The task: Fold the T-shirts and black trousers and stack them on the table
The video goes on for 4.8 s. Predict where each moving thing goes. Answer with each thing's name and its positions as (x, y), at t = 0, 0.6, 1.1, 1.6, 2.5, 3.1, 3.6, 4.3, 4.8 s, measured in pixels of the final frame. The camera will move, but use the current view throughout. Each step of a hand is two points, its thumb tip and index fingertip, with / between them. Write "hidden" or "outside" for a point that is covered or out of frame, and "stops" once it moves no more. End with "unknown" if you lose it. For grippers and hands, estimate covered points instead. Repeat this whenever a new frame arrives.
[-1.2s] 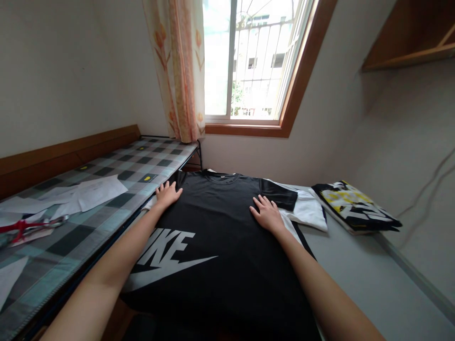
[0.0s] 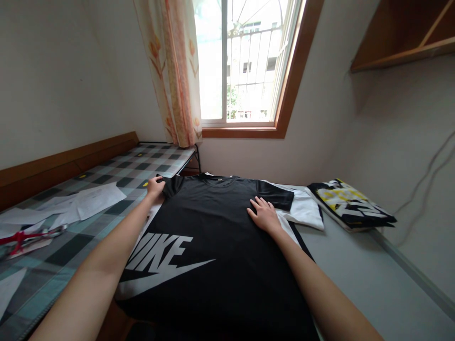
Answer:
left hand: (165, 183)/(164, 177) (191, 196)/(197, 189) (198, 195)/(198, 193) (202, 187)/(197, 183) (200, 186)/(191, 180) (213, 201)/(210, 193) (212, 203)/(209, 197) stops

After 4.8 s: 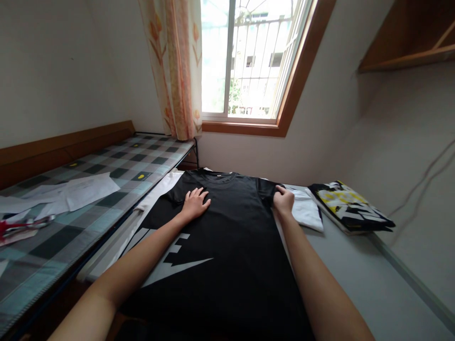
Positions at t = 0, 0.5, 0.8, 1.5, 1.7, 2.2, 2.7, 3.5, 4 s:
left hand: (209, 200)/(208, 193) (211, 201)/(213, 192) (219, 204)/(225, 195) (242, 181)/(244, 178) (245, 179)/(249, 179) (252, 181)/(255, 183) (257, 195)/(257, 186) (225, 215)/(226, 202) (208, 215)/(211, 207)
right hand: (272, 189)/(271, 184) (244, 204)/(242, 201) (261, 210)/(256, 202) (264, 207)/(260, 205) (267, 205)/(263, 204) (260, 201)/(257, 199) (244, 212)/(255, 202) (240, 211)/(253, 199) (242, 210)/(252, 199)

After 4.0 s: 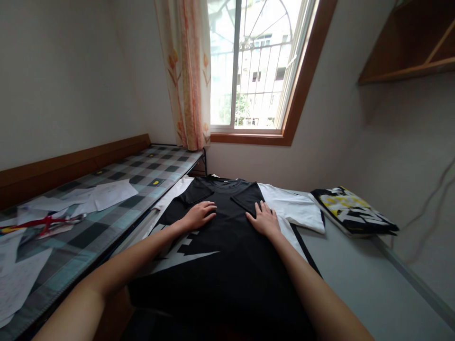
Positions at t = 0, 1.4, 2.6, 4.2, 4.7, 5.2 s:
black Nike T-shirt: (223, 237) (218, 234) (217, 246) (227, 240) (227, 242) (233, 243)
left hand: (215, 214)/(218, 208) (169, 212)/(167, 206) (131, 286)/(131, 282) (195, 191)/(192, 191) unknown
right hand: (247, 212)/(256, 203) (230, 221)/(228, 215) (128, 279)/(135, 294) (156, 289)/(170, 291) (173, 301)/(185, 306) (186, 315)/(197, 324)

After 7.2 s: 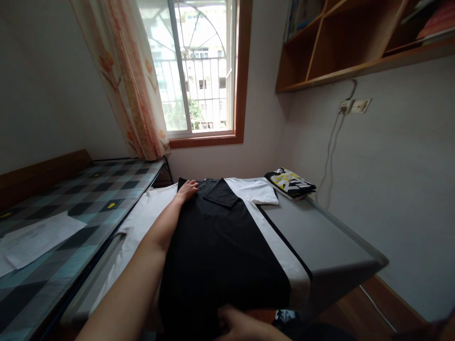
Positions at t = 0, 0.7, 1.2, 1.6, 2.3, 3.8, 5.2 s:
black Nike T-shirt: (217, 235) (217, 236) (219, 239) (218, 240) (217, 244) (222, 234) (217, 236)
left hand: (196, 192)/(198, 196) (191, 190)/(194, 184) (178, 210)/(174, 204) (182, 224)/(176, 214) (186, 235)/(185, 225) (191, 236)/(191, 222) (233, 189)/(231, 185)
right hand: outside/(208, 330) outside (213, 336)/outside outside (211, 330)/outside (232, 196)/(236, 196) (267, 267)/(257, 254)

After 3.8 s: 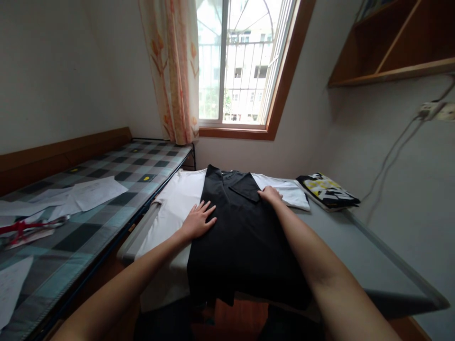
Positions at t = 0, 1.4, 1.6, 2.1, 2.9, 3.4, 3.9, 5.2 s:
black Nike T-shirt: (242, 225) (236, 227) (234, 226) (225, 226) (223, 225) (220, 224) (219, 226) (217, 227)
left hand: (216, 219)/(216, 207) (260, 185)/(258, 180) (252, 178)/(254, 177) (236, 174)/(237, 168) (230, 181)/(230, 178) (227, 186)/(227, 178) (229, 179)/(229, 176) (223, 174)/(221, 170)
right hand: (258, 192)/(262, 192) (290, 266)/(279, 252) (298, 286)/(287, 274) (284, 323)/(267, 300) (238, 315)/(231, 305) (227, 325)/(220, 314) (239, 193)/(240, 186) (237, 199)/(237, 190)

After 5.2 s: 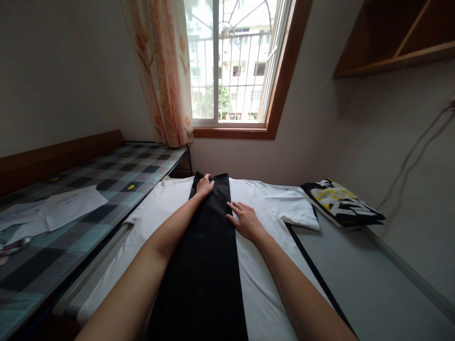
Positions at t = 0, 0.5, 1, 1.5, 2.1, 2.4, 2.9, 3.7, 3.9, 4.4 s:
left hand: (214, 182)/(212, 177) (214, 178)/(215, 176) (210, 179)/(211, 178) (220, 179)/(216, 181) (213, 189)/(211, 183) (208, 216)/(205, 202) (198, 279)/(195, 237) outside outside outside
right hand: (228, 216)/(228, 203) (228, 216)/(228, 204) (228, 216)/(228, 204) (229, 216)/(228, 205) (228, 214)/(227, 204) (227, 213)/(228, 202) (225, 226)/(226, 212) outside outside outside

